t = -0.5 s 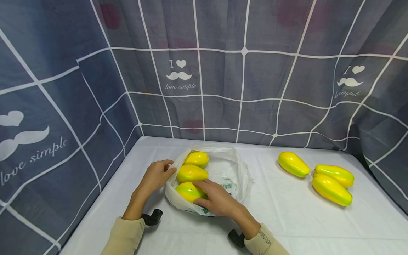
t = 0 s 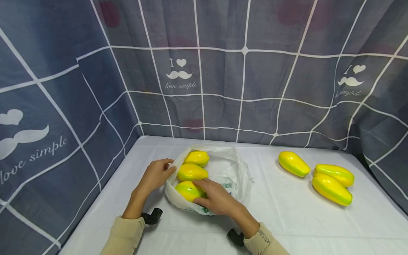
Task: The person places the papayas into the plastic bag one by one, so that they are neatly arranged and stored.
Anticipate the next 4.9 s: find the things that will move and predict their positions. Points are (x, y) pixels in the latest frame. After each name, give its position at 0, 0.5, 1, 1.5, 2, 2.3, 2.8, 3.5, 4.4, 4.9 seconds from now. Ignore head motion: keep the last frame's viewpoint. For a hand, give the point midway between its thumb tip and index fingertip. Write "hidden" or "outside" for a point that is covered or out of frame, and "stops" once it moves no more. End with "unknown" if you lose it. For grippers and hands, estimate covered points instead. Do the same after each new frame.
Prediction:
right hand: (190, 193) (191, 192) (197, 190) (218, 187) (238, 188) (249, 186) (267, 185) (282, 181) (292, 165) (293, 161)

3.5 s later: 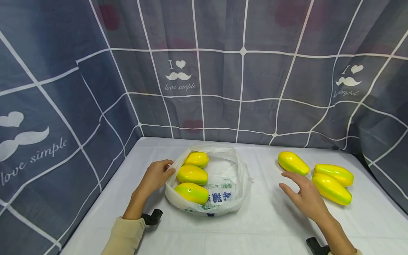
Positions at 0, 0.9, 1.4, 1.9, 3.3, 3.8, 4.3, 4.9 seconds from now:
yellow-green papaya: (293, 164) (293, 164) (293, 163) (291, 164) (290, 169) (290, 169) (290, 171) (281, 165)
right hand: (282, 181) (292, 165) (292, 161) (290, 163) (290, 165) (291, 166) (291, 168) (283, 163)

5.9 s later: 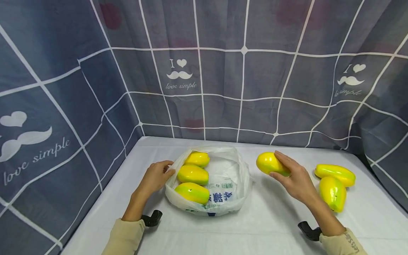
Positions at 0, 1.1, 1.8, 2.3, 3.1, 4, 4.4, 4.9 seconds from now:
yellow-green papaya: (272, 164) (239, 164) (227, 163) stops
right hand: (272, 164) (239, 164) (223, 163) (218, 162) (221, 162) (221, 161) (221, 159) (233, 164)

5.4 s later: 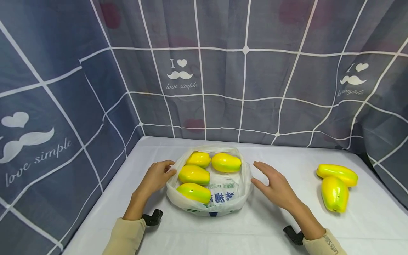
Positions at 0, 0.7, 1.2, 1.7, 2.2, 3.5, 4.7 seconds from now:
yellow-green papaya: (335, 194) (335, 194) (335, 194) (335, 194) (335, 194) (326, 196) (328, 200)
right hand: (253, 173) (273, 184) (295, 190) (331, 184) (340, 183) (324, 186) (328, 190)

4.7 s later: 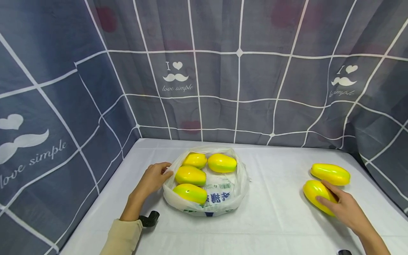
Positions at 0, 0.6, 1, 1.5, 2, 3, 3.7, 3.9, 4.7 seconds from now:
yellow-green papaya: (321, 198) (319, 199) (319, 199) (312, 197) (297, 192) (245, 169) (218, 173) (218, 175) (220, 178)
right hand: (322, 188) (318, 192) (318, 192) (309, 193) (296, 188) (242, 169) (214, 173) (214, 174) (215, 178)

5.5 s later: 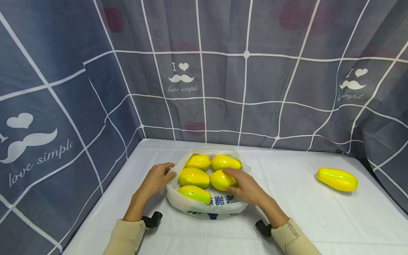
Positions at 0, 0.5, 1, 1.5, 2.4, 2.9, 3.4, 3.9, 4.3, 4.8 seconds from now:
right hand: (224, 181) (225, 181) (227, 181) (240, 179) (273, 188) (299, 189) (328, 182) (339, 178) (341, 181) (343, 183)

